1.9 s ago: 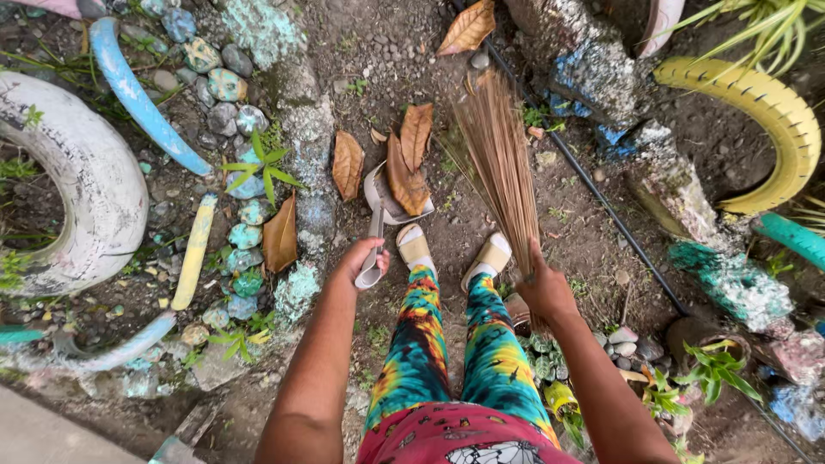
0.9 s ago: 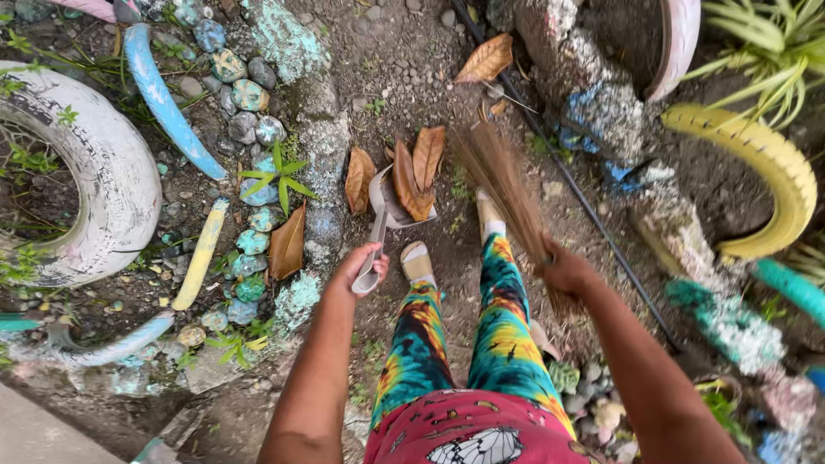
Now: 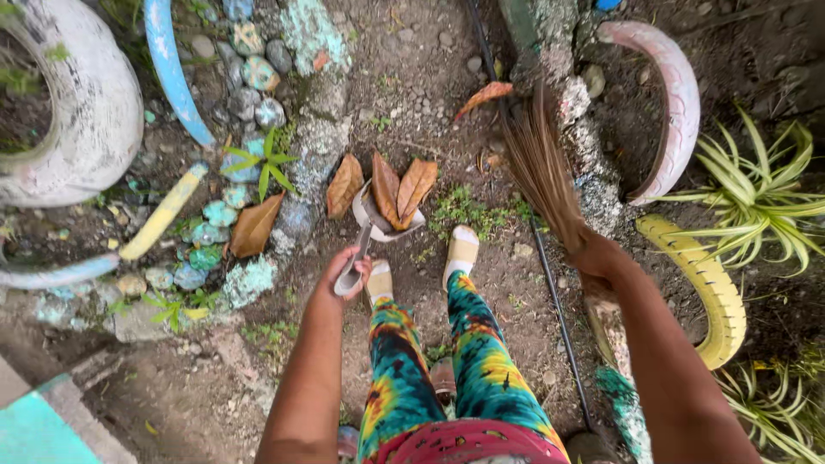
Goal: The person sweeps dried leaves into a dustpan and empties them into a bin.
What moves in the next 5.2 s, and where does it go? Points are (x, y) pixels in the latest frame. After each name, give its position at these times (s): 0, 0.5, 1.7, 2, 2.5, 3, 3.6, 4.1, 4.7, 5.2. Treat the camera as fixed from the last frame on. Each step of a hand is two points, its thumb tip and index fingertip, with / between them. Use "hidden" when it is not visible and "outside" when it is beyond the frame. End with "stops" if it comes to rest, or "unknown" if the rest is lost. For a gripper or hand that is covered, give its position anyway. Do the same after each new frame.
stick broom: (547, 180) (523, 227) (515, 180) (529, 186) (518, 197) (460, 155) (393, 206) (380, 272) (325, 232) (380, 261)
white long-handled dustpan: (379, 222) (378, 222) (364, 230) (361, 227) (358, 226) (353, 228) (347, 241) (348, 292) (338, 286) (326, 303)
dried orange-brown leaf: (485, 97) (426, 67) (426, 67) (426, 67) (426, 67) (381, 112) (349, 213) hidden hidden hidden
dried brown leaf: (343, 186) (343, 186) (343, 186) (343, 186) (343, 186) (343, 186) (343, 186) (343, 186) (296, 243) (302, 232)
long dried brown leaf: (385, 191) (385, 191) (385, 207) (387, 203) (386, 204) (383, 201) (393, 222) (378, 229) (360, 237) (363, 249)
dried brown veined leaf: (415, 187) (415, 187) (415, 187) (415, 187) (415, 187) (415, 187) hidden hidden (375, 217) (366, 223)
left hand: (358, 244)/(366, 255) (359, 240)/(365, 249) (354, 269)/(363, 272) (346, 261)/(358, 264) (343, 259)/(351, 261) (332, 271)/(346, 269) (337, 271)/(347, 274) (361, 354)/(372, 353) (350, 320)/(359, 321) (335, 345)/(345, 344)
right hand: (568, 266)/(578, 225) (528, 300)/(543, 261) (543, 233)/(553, 198) (566, 262)/(576, 211) (565, 271)/(573, 219) (508, 204)/(502, 155) (455, 274)/(450, 229) (466, 325)/(437, 278) (399, 260)/(370, 221) (433, 309)/(421, 256)

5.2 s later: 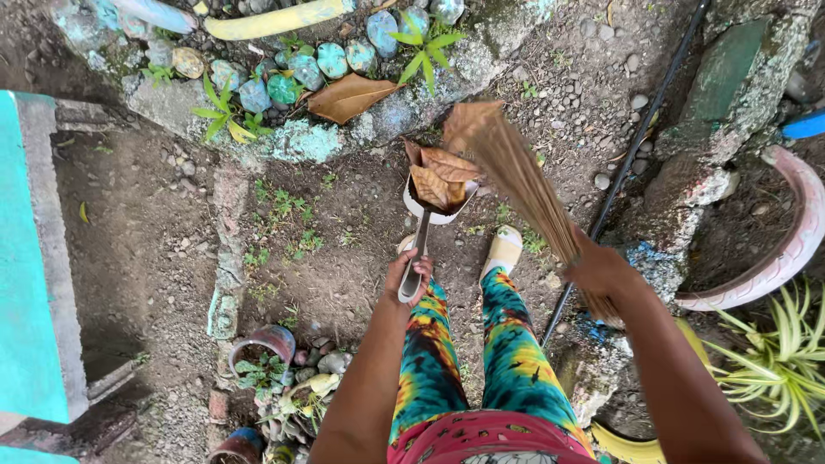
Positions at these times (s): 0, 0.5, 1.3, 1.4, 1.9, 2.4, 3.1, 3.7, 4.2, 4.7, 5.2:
stick broom: (535, 200) (483, 213) (548, 254) (555, 239) (568, 225) (520, 223) (508, 217) (538, 186) (542, 167) (511, 168) (448, 220)
white long-handled dustpan: (432, 205) (422, 194) (427, 193) (429, 193) (427, 193) (429, 195) (429, 195) (425, 196) (423, 194) (419, 198) (399, 206)
dried brown leaf: (467, 125) (452, 144) (450, 128) (450, 128) (450, 128) (455, 124) (452, 122) (422, 131) (415, 136) (409, 139) (390, 150)
long dried brown leaf: (429, 186) (432, 185) (436, 183) (440, 179) (431, 173) (430, 175) (421, 167) (416, 169) (414, 169) (411, 175) hidden
dried brown veined leaf: (450, 165) (454, 170) (460, 177) (470, 171) (465, 181) (461, 188) (458, 184) stops
left hand: (413, 247)/(421, 252) (407, 226)/(409, 237) (402, 220)/(407, 231) (407, 219)/(411, 231) (404, 231)/(409, 239) (433, 228)/(438, 239) (422, 229)/(430, 238) (421, 229)/(429, 236) (413, 239)/(423, 244) (420, 239)/(427, 247) (405, 274)/(408, 277)
right hand: (562, 272)/(576, 221) (539, 290)/(535, 241) (548, 327)/(574, 288) (545, 307)/(575, 276) (585, 300)/(607, 259) (552, 301)/(563, 263) (558, 289)/(561, 243) (621, 233)/(586, 194) (544, 232)/(568, 196) (532, 248)/(553, 200) (492, 319)/(494, 269)

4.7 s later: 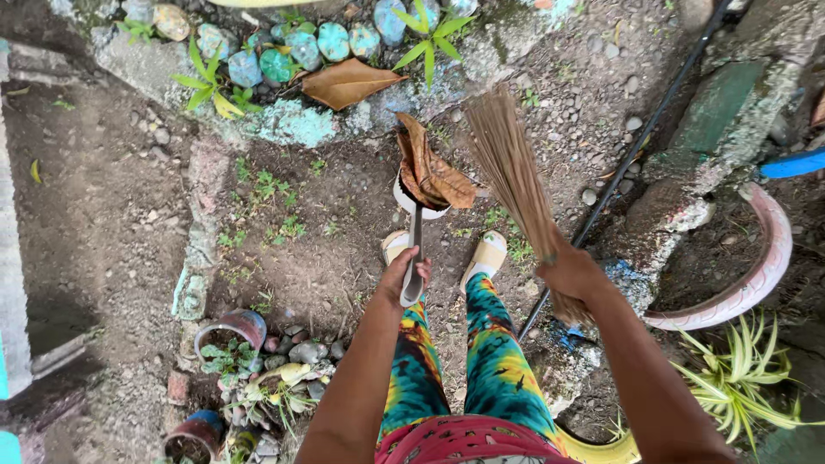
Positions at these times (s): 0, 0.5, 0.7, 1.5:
stick broom: (520, 187) (447, 230) (441, 254) (71, 284)
white long-handled dustpan: (419, 204) (400, 212) (383, 250) outside
dried brown leaf: (414, 142) (396, 153) (361, 189) outside
dried brown veined leaf: (451, 186) (454, 193) (442, 215) outside
left hand: (416, 246)/(422, 254) (401, 283)/(402, 285) (374, 348)/(380, 351) (58, 440)/(76, 439)
right hand: (533, 270)/(557, 223) (482, 333)/(488, 283) (505, 373)/(498, 313) (250, 347)/(185, 294)

